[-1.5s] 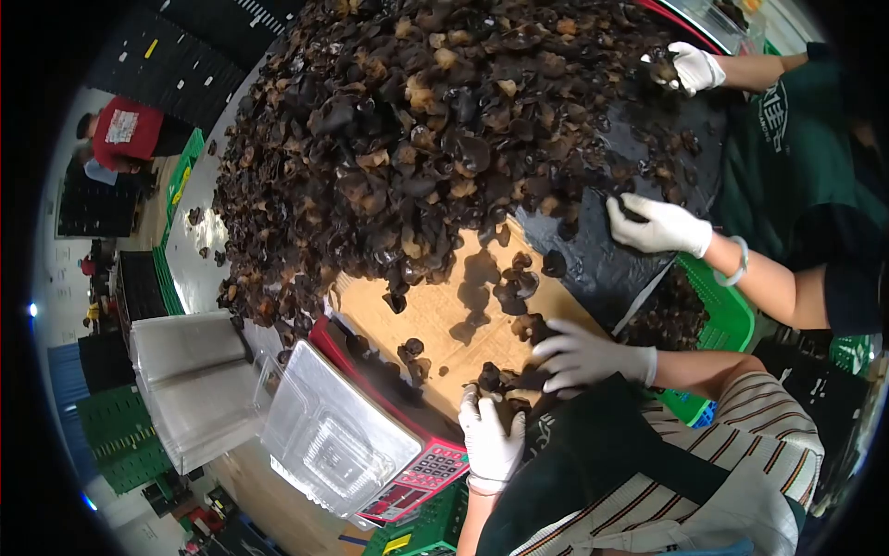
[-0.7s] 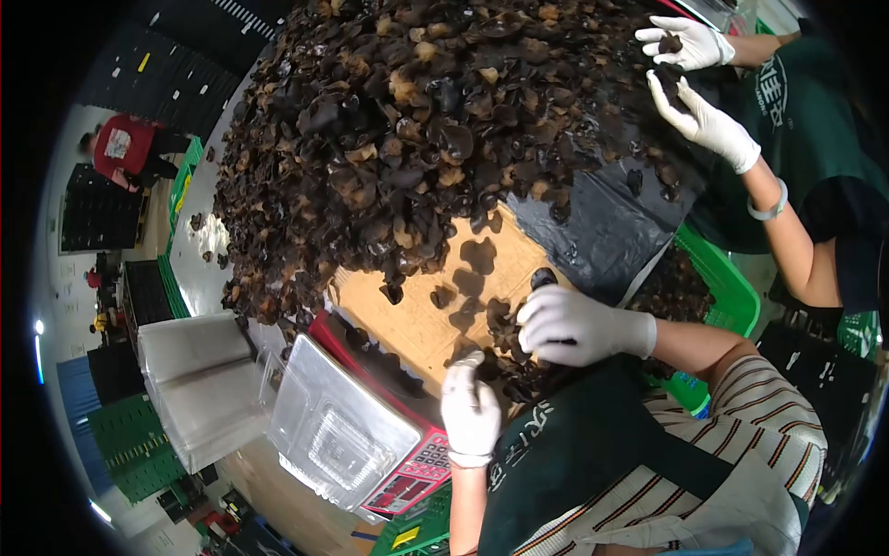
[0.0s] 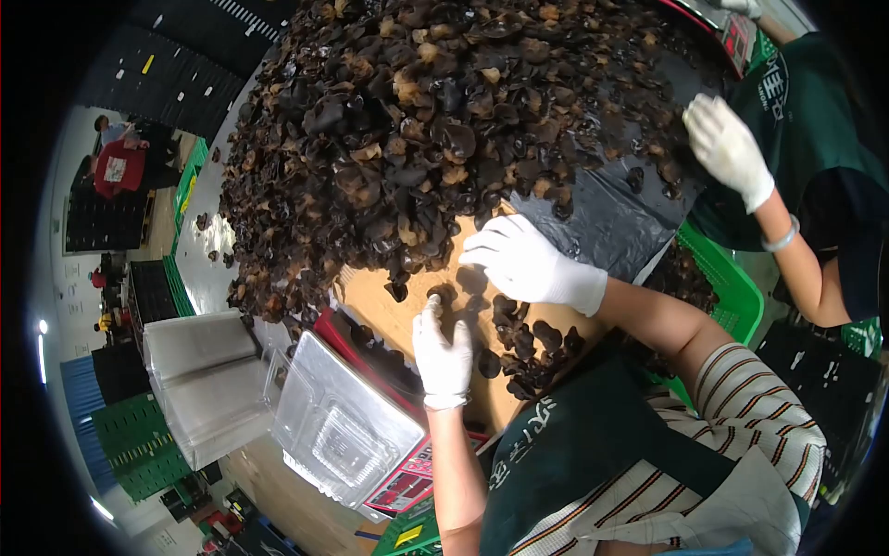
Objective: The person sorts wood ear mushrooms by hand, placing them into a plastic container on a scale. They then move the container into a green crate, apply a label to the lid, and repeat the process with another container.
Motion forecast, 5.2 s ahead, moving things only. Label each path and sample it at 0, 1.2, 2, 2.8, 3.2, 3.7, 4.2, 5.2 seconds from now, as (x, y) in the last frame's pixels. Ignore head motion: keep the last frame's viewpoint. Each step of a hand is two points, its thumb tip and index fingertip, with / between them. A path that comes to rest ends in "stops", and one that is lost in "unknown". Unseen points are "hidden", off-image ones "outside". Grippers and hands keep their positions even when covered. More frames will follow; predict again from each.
handful of wood ear mushrooms: (531, 356) (517, 358) (503, 358) (496, 376) (495, 370) (503, 361) (505, 359) (541, 364)
left hand: (457, 324)/(435, 299) (518, 396)/(519, 388) (525, 410)/(517, 391) (511, 396)/(491, 382) (514, 381)/(461, 348) (504, 371)/(487, 350) (514, 381)/(469, 347) (545, 374)/(505, 329)
right hand: (490, 274)/(466, 261) (540, 327)/(526, 316) (561, 376)/(543, 357) (491, 354)/(486, 346) (506, 353)/(507, 348) (460, 315)/(451, 301) (459, 322)/(440, 305) (569, 357)/(537, 335)

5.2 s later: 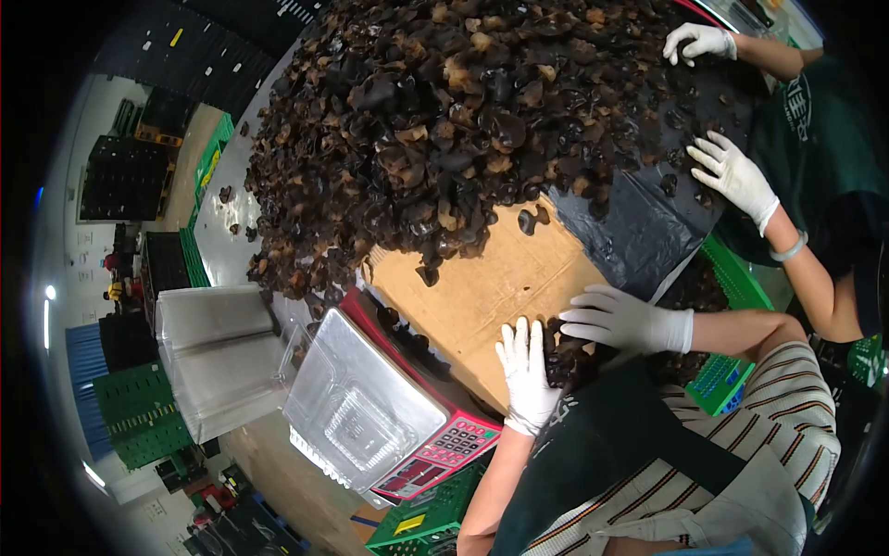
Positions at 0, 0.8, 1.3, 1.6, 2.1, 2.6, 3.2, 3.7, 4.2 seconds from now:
handful of wood ear mushrooms: (567, 359) (333, 457) (347, 437) stops
left hand: (568, 369)/(534, 322) (335, 464)/(315, 445) (323, 475)/(303, 462) (358, 454)/(336, 444) (355, 473)/(329, 450) (363, 473)/(327, 447) (349, 492)/(307, 471) (597, 358)/(585, 316) (476, 336)/(448, 319)
right hand: (595, 354)/(567, 329) (359, 474)/(314, 446) (460, 359)/(450, 359) (390, 413)/(363, 401) (559, 398)/(553, 386) (378, 399)/(352, 378) (596, 295)/(623, 247) (614, 278)/(616, 238) (428, 251)/(421, 216)

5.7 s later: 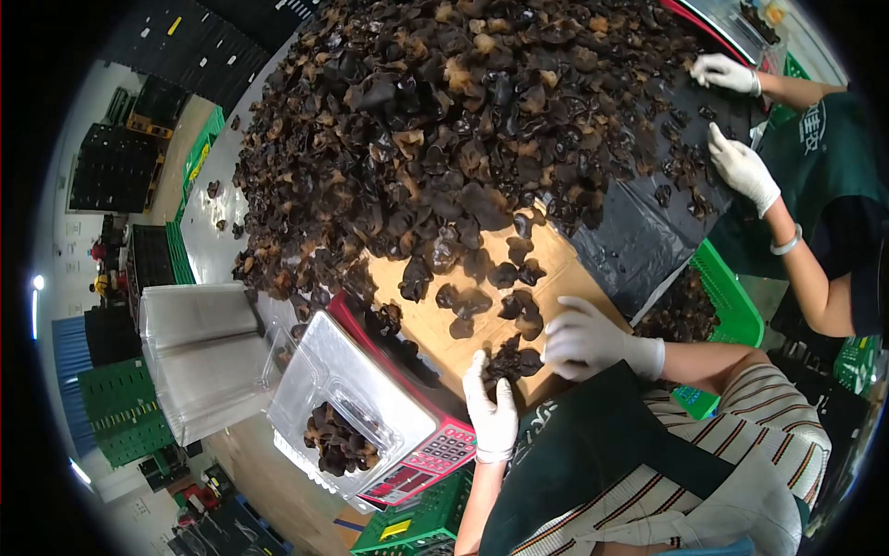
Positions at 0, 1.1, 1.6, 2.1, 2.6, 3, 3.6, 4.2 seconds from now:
handful of wood ear mushrooms: (511, 363) (522, 355) (541, 349) stops
left hand: (504, 381)/(479, 354) (506, 346)/(497, 336) (498, 344)/(497, 319) (432, 287)/(408, 257) (448, 320)/(440, 310) (522, 316)/(516, 286) (471, 333)/(463, 320) (464, 322)/(467, 292)
right hand: (558, 365)/(547, 362) (580, 289)/(562, 283) (534, 331)/(519, 319) (455, 264)/(441, 255) (548, 243)/(525, 223) (580, 282)/(567, 275) (519, 224)/(506, 192) (538, 283)/(529, 271)

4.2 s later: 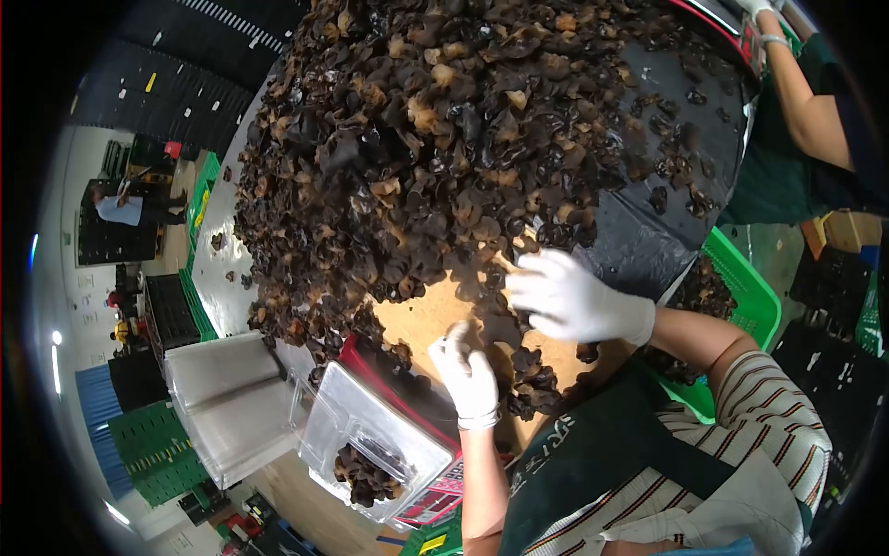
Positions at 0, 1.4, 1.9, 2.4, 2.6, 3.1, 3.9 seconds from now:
handful of wood ear mushrooms: (532, 386) (532, 386) (532, 386) (532, 386) (532, 386) (532, 386) (521, 405)
left hand: (469, 356)/(467, 328) (484, 383)/(476, 376) (448, 338)/(444, 318) (465, 364)/(464, 355) (501, 400)/(490, 389) (498, 393)/(490, 391) (527, 409)/(510, 398)
right hand: (535, 314)/(524, 304) (574, 335)/(570, 334) (568, 330)/(571, 335) (574, 327)/(565, 322) (624, 366)/(617, 356) (604, 339)/(597, 327) (535, 396)/(517, 385)

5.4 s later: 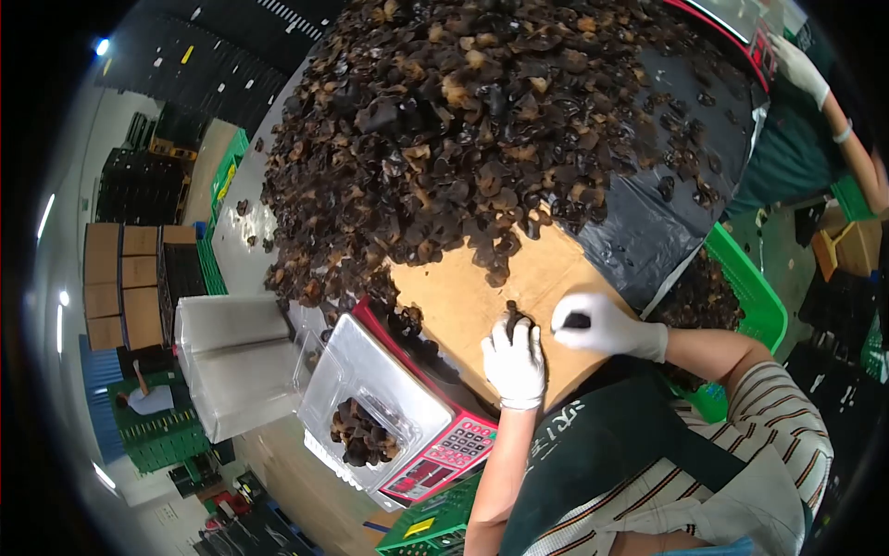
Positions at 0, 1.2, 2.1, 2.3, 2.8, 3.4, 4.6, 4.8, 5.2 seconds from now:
handful of wood ear mushrooms: (363, 432) (363, 432) (363, 432) (363, 432) (363, 432) (363, 432) (361, 438) (352, 446) (367, 431)
handful of wood ear mushrooms: (517, 327) (345, 434) (362, 432) (362, 432) (372, 417) (379, 406) (381, 409) (373, 416) (385, 404)
left hand: (534, 330)/(524, 320) (349, 448)/(327, 434) (322, 482)/(309, 464) (349, 460)/(323, 446) (375, 453)/(327, 434) (381, 442)/(345, 420) (378, 484)/(363, 472) (377, 476)/(368, 464) (390, 475)/(380, 464)
right hand: (558, 332)/(556, 327) (369, 457)/(340, 435) (537, 389)/(525, 355) (593, 377)/(581, 356) (381, 437)/(359, 422) (384, 411)/(361, 400) (333, 365)/(317, 337) (301, 370)/(290, 355) (409, 422)/(402, 394)

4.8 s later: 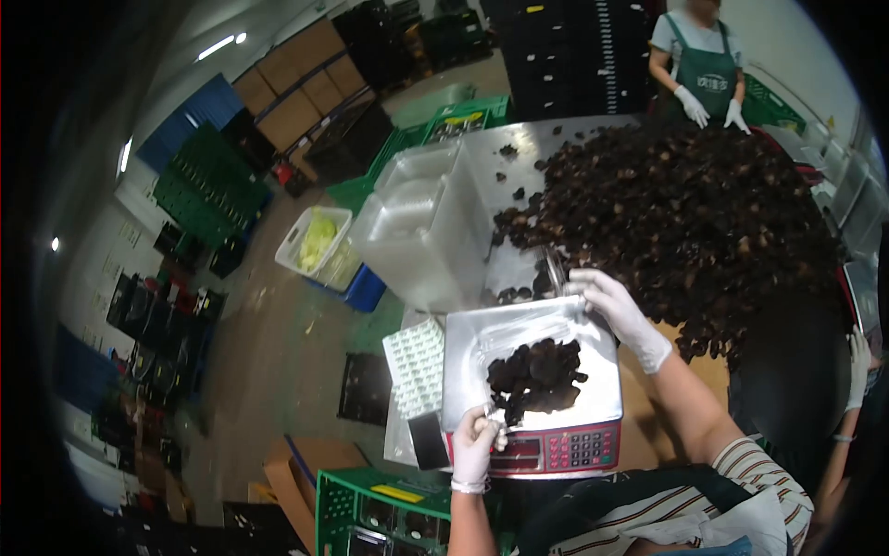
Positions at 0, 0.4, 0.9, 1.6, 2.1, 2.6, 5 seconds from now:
clear plastic clamshell container: (535, 371) (555, 379) (555, 382) (557, 383) (559, 467) (394, 535) hidden
handful of wood ear mushrooms: (536, 378) (562, 379) (562, 381) (561, 389) (555, 474) (392, 544) hidden
handful of wood ear mushrooms: (539, 375) (547, 376) (548, 376) (554, 382) (559, 455) (408, 520) hidden
left hand: (494, 422)/(490, 406) (505, 430)/(499, 416) (488, 429)/(470, 406) (519, 422)/(498, 397) (492, 456)/(471, 457) (385, 549)/(385, 532) (415, 387)/(408, 392)
right hand: (584, 292)/(571, 275) (606, 395)/(604, 375) (624, 379)/(614, 359) (615, 385)/(614, 368) (605, 406)/(618, 405) (553, 501)/(540, 497) (689, 413)/(686, 404)

